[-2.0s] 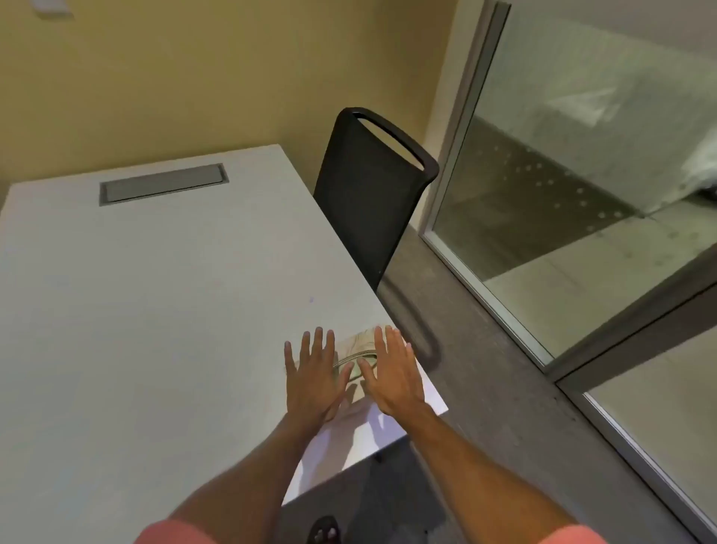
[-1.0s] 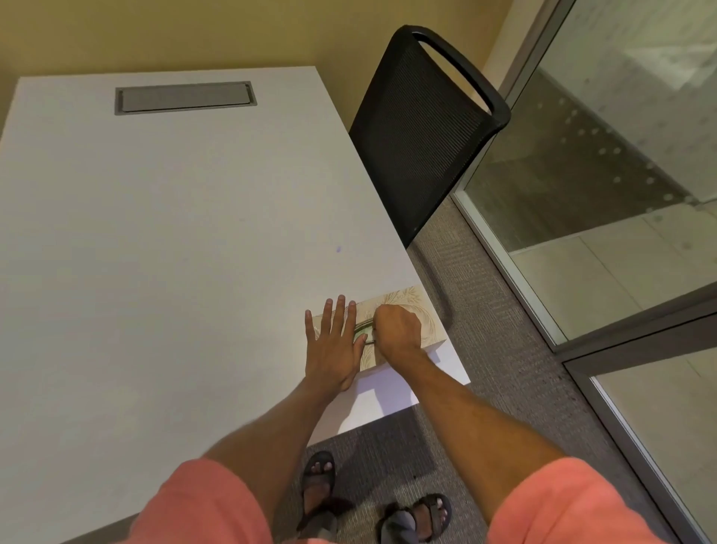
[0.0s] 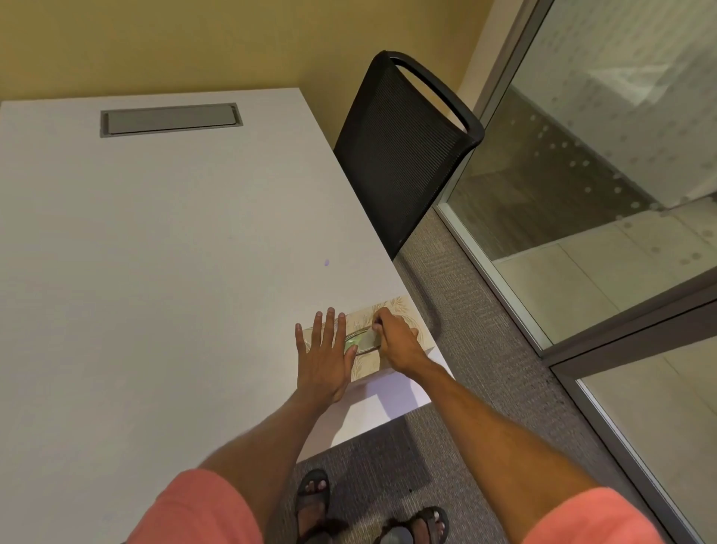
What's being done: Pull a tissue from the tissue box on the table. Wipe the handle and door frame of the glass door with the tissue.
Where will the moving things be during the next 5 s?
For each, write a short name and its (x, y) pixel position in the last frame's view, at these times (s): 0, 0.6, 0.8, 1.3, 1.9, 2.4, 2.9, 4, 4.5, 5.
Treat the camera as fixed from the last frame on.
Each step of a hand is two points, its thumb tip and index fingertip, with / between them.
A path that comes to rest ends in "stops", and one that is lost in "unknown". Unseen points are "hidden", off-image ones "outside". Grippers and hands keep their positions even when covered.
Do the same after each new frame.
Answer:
white paper tissue: hidden (393, 306) (420, 300) (567, 318) outside outside outside outside outside outside
left hand: (353, 348)/(338, 326) (364, 320)/(354, 302) (411, 300)/(406, 300) (559, 324)/(563, 305) (688, 335)/(713, 336) outside outside outside outside outside
right hand: (381, 326)/(374, 329) (417, 284)/(409, 286) (448, 286)/(440, 286) (591, 323)/(604, 313) outside outside outside outside outside outside

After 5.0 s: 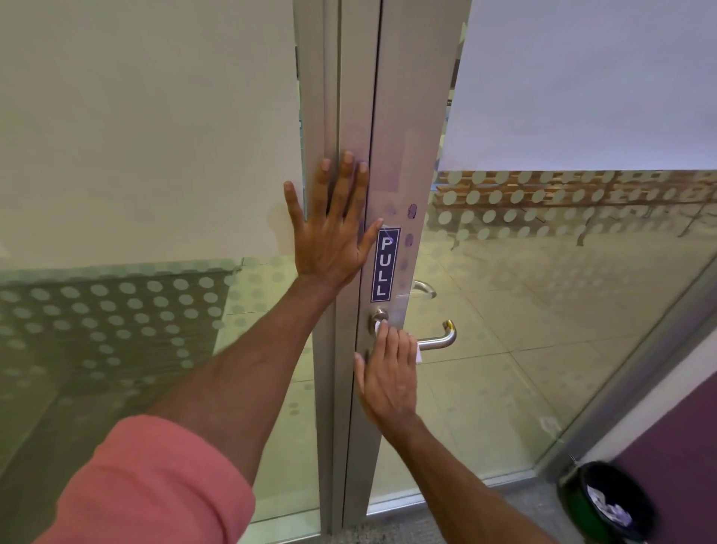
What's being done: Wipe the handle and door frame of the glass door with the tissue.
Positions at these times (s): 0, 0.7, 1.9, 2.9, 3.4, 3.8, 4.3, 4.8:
white paper tissue: (401, 341) (409, 344) (413, 349) (430, 336) (447, 333) (410, 344) (405, 351) (419, 341)
right hand: (356, 355)/(383, 327) (403, 361)/(416, 333) (356, 357)/(384, 328) (429, 338)/(433, 318) (461, 333)/(451, 319) (445, 350)/(413, 327) (441, 351)/(399, 332) (459, 347)/(419, 334)

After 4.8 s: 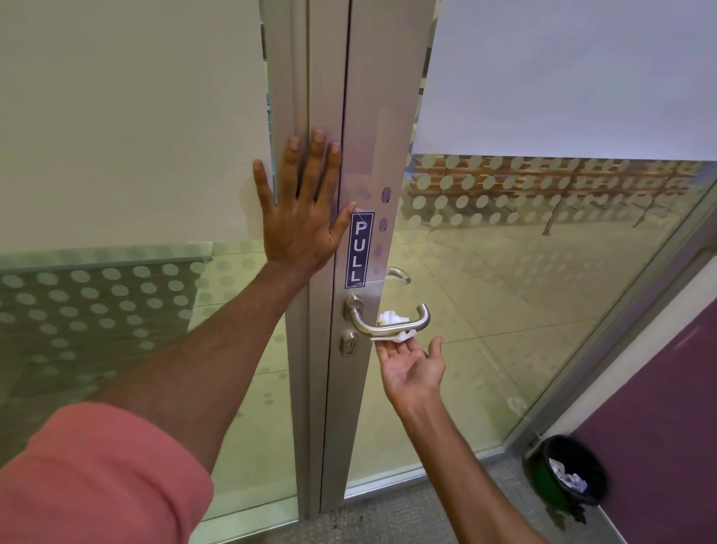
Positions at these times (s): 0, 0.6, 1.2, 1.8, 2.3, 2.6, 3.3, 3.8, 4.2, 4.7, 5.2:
white paper tissue: (393, 326) (425, 333) (357, 317) (372, 290) (345, 299) (348, 297) (345, 304) (346, 314) (351, 310) (354, 327) (387, 324)
right hand: (432, 331)/(393, 319) (432, 327)/(429, 312) (364, 339)/(362, 310) (372, 310)/(382, 283) (342, 342)/(345, 301) (346, 338)/(351, 300) (342, 347)/(340, 306) (359, 357)/(346, 323) (346, 356)/(353, 315) (374, 364)/(357, 323) (431, 354)/(393, 316)

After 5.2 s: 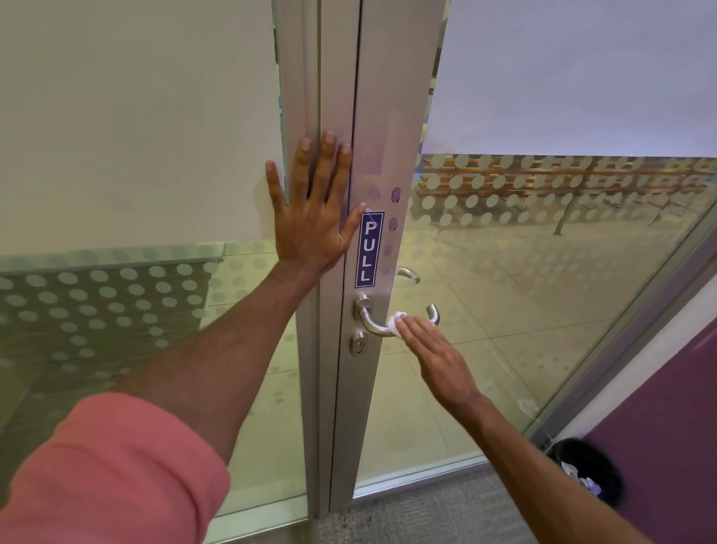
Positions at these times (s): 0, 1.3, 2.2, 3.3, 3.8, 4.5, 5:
white paper tissue: (397, 323) (356, 419) (373, 368) (381, 197) (377, 187) (367, 202) (383, 223)
left hand: (367, 201)/(337, 145) (351, 425)/(356, 422) (353, 347)/(337, 318) (353, 203)/(335, 155) stops
right hand: (441, 353)/(402, 316) (370, 433)/(379, 405) (373, 372)/(363, 360) (378, 233)/(388, 193) (373, 231)/(382, 188) (360, 247)/(360, 204) (366, 261)/(387, 222)

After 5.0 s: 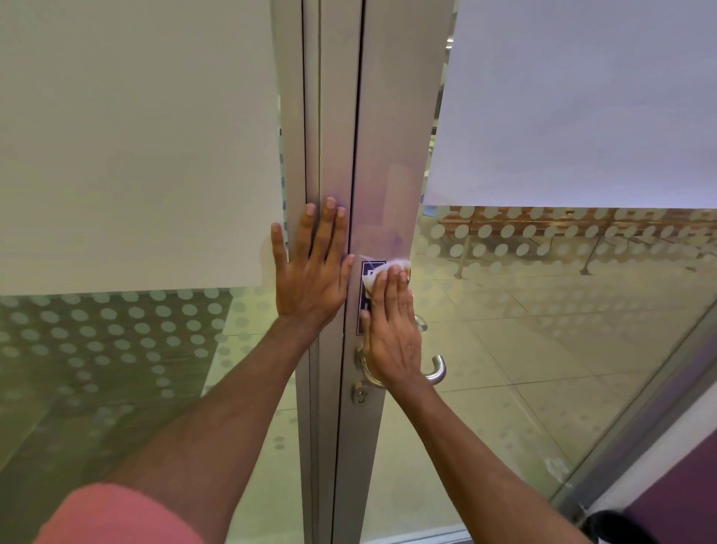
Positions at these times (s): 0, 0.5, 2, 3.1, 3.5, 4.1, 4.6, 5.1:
white paper tissue: (384, 273) (393, 258) (380, 302) (381, 280) (390, 232) (373, 236) (384, 252) (377, 306)
right hand: (367, 309)/(388, 272) (368, 289)/(397, 250) (351, 351)/(381, 304) (340, 332)/(378, 289) (349, 287)/(391, 243) (346, 302)/(370, 247) (358, 306)/(385, 255) (366, 375)/(378, 312)

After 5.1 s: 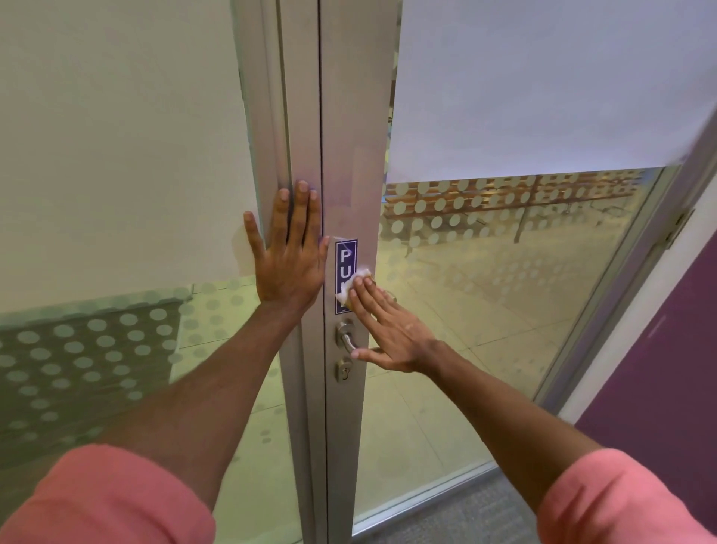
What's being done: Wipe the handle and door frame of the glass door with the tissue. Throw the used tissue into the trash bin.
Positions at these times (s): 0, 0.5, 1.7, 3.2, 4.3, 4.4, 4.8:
white paper tissue: (353, 284) (350, 247) (341, 226) (365, 308) outside (577, 542) (680, 542)
left hand: (328, 236)/(306, 194) (326, 236)/(307, 195) (322, 233)/(308, 192) (334, 323)/(307, 308) (538, 530)/(555, 541) (578, 541)/(586, 542) outside/(674, 528)
right hand: (351, 348)/(354, 289) (354, 297)/(354, 246) (347, 281)/(341, 228) (402, 343)/(367, 312) outside/(567, 529) outside/(599, 532) (689, 536)/(683, 538)

